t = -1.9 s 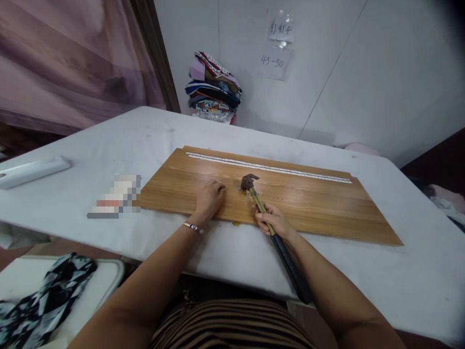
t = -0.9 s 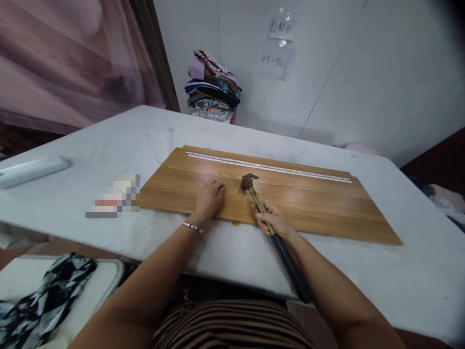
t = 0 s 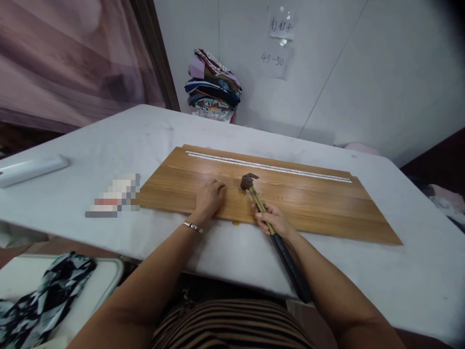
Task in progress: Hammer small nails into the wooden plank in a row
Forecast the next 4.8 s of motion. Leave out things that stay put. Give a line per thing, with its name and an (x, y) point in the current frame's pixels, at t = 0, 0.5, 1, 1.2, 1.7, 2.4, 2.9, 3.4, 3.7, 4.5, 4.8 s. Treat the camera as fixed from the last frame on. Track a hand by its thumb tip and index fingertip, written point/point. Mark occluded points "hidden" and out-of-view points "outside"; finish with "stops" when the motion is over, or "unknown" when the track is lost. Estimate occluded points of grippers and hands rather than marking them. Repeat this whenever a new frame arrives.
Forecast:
small metal nail: hidden hidden hidden hidden hidden (227, 190) (247, 189) stops
left hand: (224, 187)/(226, 188) (224, 187)/(226, 187) (224, 187)/(227, 186) (224, 188)/(226, 186) (224, 187)/(226, 188) (227, 191)/(229, 192) (246, 190)/(249, 192) (247, 188)/(251, 188) (248, 188)/(252, 189) (249, 191)/(250, 192) (230, 184)/(231, 184)

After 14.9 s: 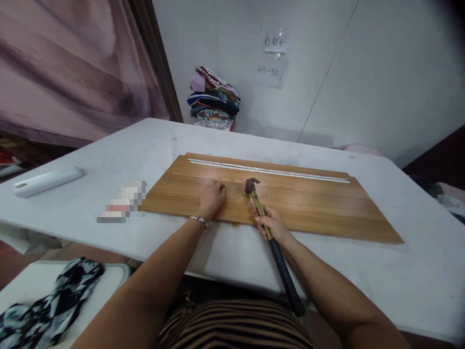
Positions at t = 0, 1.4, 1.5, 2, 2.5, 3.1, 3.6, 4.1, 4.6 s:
left hand: (224, 188)/(225, 190) (224, 188)/(225, 190) (223, 188)/(225, 189) (222, 190)/(226, 188) (211, 183)/(212, 180) (222, 189)/(222, 190) (219, 190)/(218, 192) stops

